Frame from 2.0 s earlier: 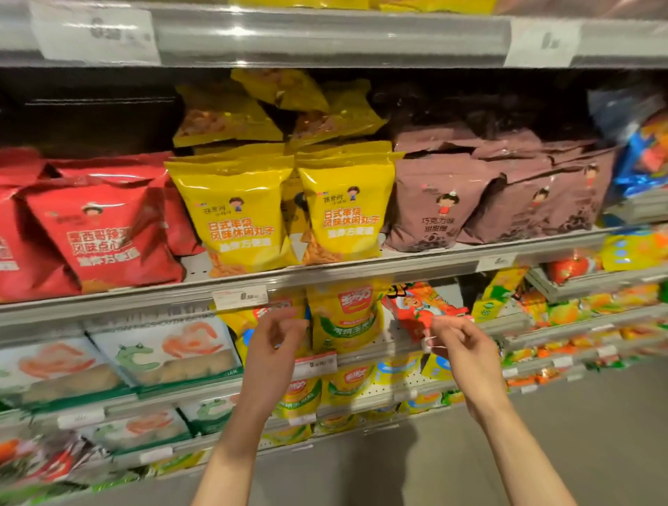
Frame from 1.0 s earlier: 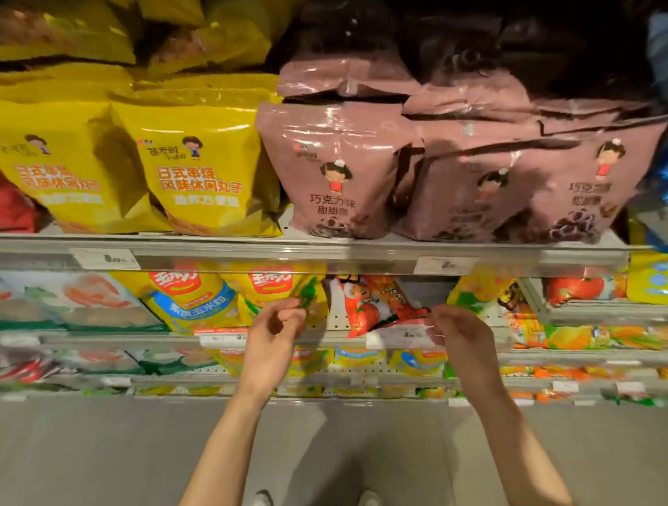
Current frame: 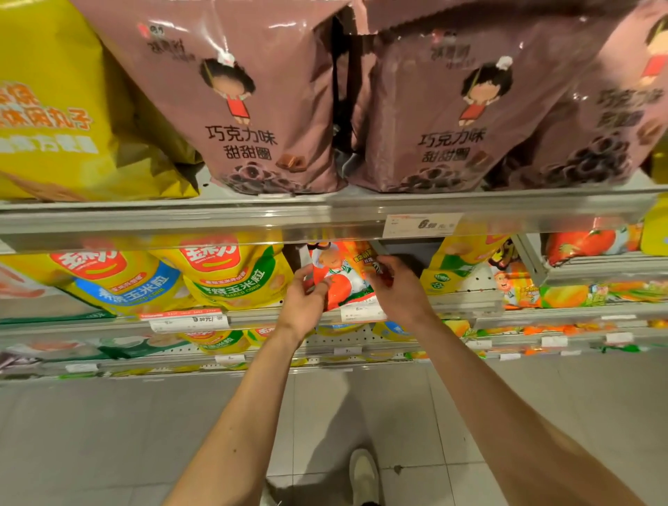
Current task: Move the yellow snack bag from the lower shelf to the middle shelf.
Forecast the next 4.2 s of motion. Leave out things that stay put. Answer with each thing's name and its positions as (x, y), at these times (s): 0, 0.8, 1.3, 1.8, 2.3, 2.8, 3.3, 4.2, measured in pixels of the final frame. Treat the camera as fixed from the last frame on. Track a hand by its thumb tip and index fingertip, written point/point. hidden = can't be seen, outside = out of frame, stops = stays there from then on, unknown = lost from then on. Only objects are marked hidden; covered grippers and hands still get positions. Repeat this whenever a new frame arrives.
red tomato chip bag: (344, 273) (360, 312) (353, 319) (345, 348) (389, 358) outside outside outside
left hand: (328, 280)/(317, 267) (334, 316)/(320, 301) (339, 308)/(321, 297) (330, 355)/(312, 342) (359, 355)/(345, 303) (608, 298)/(587, 265) outside outside
right hand: (366, 271)/(376, 259) (371, 295)/(371, 297) (364, 340)/(374, 310) (358, 375)/(377, 314) (440, 370)/(439, 326) outside outside outside

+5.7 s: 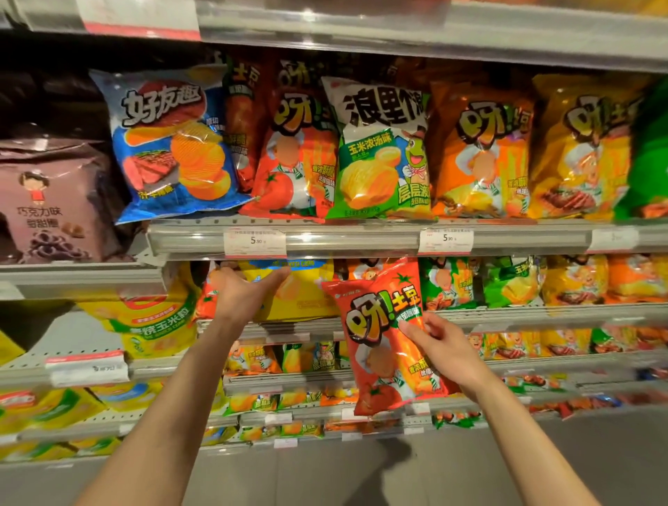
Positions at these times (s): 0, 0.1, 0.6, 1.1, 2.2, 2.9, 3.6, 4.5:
red tomato chip bag: (388, 336) (390, 334) (359, 310) (338, 303) (319, 286) (311, 288) (303, 289) (303, 289)
yellow corn snack bag with blue label: (292, 287) (281, 290) (247, 316) (257, 312) (244, 321) (273, 343) (187, 367) outside
left hand: (290, 270)/(253, 265) (281, 281)/(246, 272) (241, 325)/(198, 307) (252, 322)/(214, 315) (234, 339)/(198, 317) (250, 358)/(233, 358) (152, 395)/(127, 376) outside
right hand: (403, 319)/(411, 310) (405, 317)/(413, 309) (366, 282)/(378, 309) (330, 295)/(340, 289) (319, 280)/(333, 266) (297, 363)/(301, 331) (215, 396)/(223, 354) (9, 366)/(24, 355)

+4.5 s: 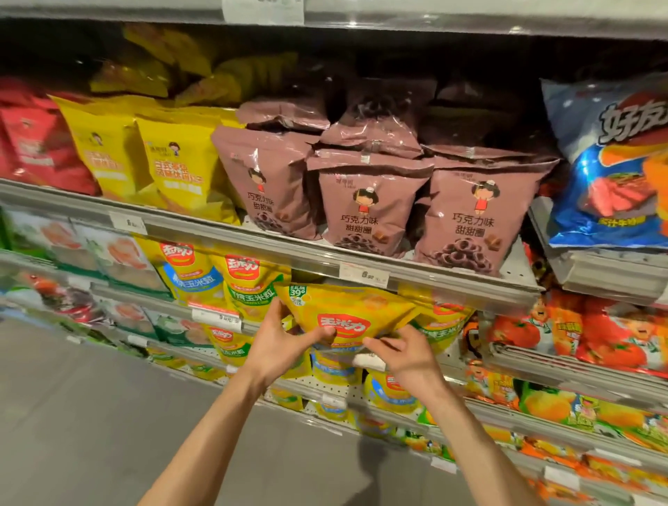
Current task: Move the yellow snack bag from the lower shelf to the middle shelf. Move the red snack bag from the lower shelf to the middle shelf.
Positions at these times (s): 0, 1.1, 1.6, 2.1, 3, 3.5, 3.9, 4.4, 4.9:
yellow corn snack bag with blue label: (342, 326) (336, 313) (338, 304) (337, 303) stops
yellow corn snack bag with green label: (440, 321) (440, 321) (440, 321) (440, 321) (440, 321) (440, 321) (420, 323) (426, 324) (429, 325)
left hand: (331, 330)/(304, 304) (329, 299)/(315, 287) (331, 289)/(308, 281) (325, 287)/(310, 276) (302, 288)/(292, 275) (351, 325)/(351, 319) (425, 306)/(410, 302) (422, 319)/(402, 314) (422, 326)/(413, 317)
right hand: (364, 344)/(369, 335) (355, 314)/(365, 311) (355, 301)/(365, 307) (356, 295)/(363, 306) (374, 325)/(374, 319) (446, 338)/(446, 332) (453, 309)/(463, 301) (446, 319)/(462, 304) (445, 325)/(467, 317)

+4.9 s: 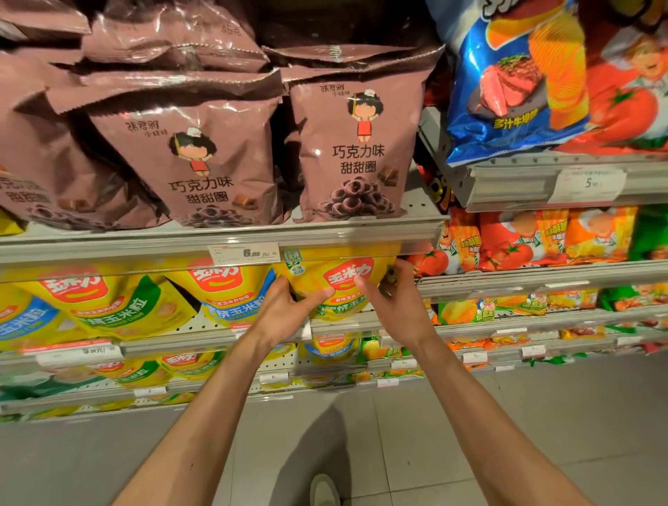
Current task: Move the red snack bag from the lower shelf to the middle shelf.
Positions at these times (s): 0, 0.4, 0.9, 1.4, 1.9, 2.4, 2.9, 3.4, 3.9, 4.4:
yellow corn snack bag with green label: (342, 282) (345, 285) (348, 307) (285, 332) (17, 431) outside outside outside outside outside
yellow corn snack bag with blue label: (16, 316) (16, 316) (16, 316) (16, 316) (16, 316) (16, 316) (16, 316) (16, 316) (15, 306) (34, 304)
left hand: (334, 288)/(324, 279) (335, 298)/(328, 284) (332, 332)/(316, 318) (260, 346)/(256, 332) outside outside outside outside outside outside
right hand: (358, 281)/(379, 262) (359, 293)/(372, 281) (362, 325)/(364, 313) (308, 344)/(326, 321) (72, 439)/(82, 423) outside/(14, 388) outside outside/(23, 296) outside/(36, 283) outside/(35, 287)

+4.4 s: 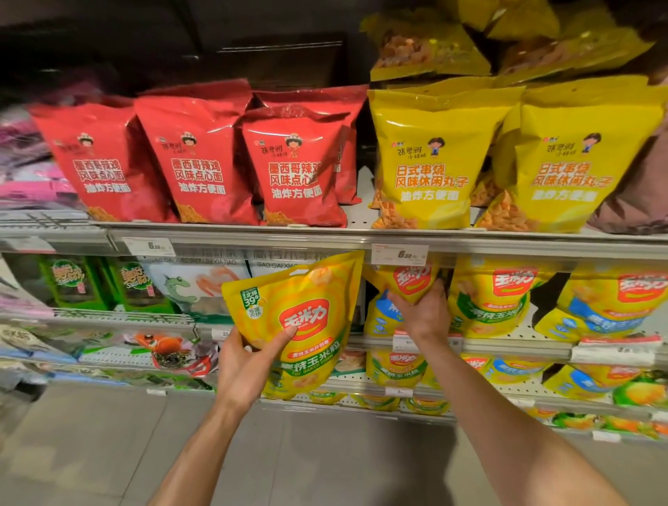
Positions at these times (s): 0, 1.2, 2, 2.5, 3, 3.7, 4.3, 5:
yellow corn snack bag with green label: (303, 323) (279, 330) (333, 325) (398, 296) (399, 295) (406, 290) (394, 292) (394, 292)
yellow corn snack bag with blue label: (402, 295) (400, 321) (444, 372) (502, 372) (493, 363) (486, 360) (495, 356) (479, 345)
left hand: (291, 331)/(274, 318) (264, 342)/(250, 325) (325, 340)/(307, 327) (401, 315)/(386, 305) (404, 299)/(388, 297) (416, 286)/(395, 283) (372, 308)/(372, 296) (484, 407)/(456, 358)
right hand: (386, 292)/(430, 281) (396, 318)/(420, 295) (448, 392)/(459, 360) (512, 396)/(523, 367) (499, 381)/(513, 355) (492, 378)/(507, 352) (498, 373)/(513, 346) (483, 367)/(488, 349)

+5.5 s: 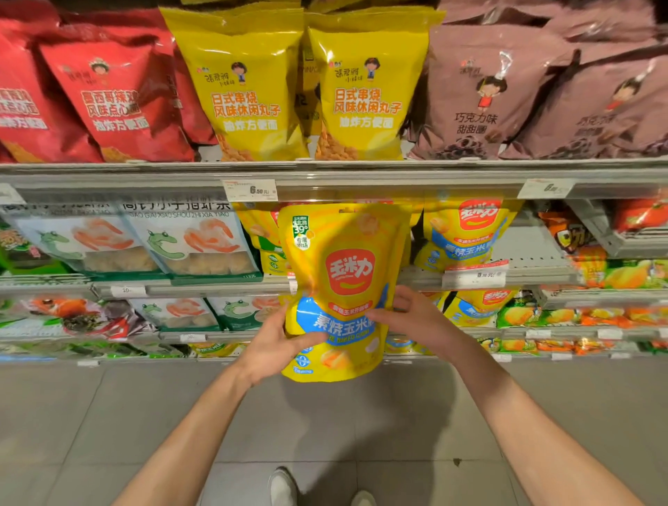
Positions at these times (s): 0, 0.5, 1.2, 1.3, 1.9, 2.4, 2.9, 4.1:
yellow corn snack bag with blue label: (342, 290) (432, 293) (600, 245) (619, 238) (615, 227) (612, 223) (598, 224) (594, 219)
left hand: (323, 338)/(319, 312) (414, 326)/(403, 303) (569, 252)/(557, 248) (589, 244)/(577, 250) (592, 232)/(553, 245) (577, 227)/(567, 236) (567, 219)/(555, 245) (538, 221)/(523, 212)
right hand: (368, 315)/(373, 297) (446, 327)/(460, 302) (596, 275)/(606, 254) (615, 264)/(623, 245) (614, 241)/(625, 230) (620, 221)/(614, 219) (607, 214)/(607, 225) (603, 217)/(595, 215)

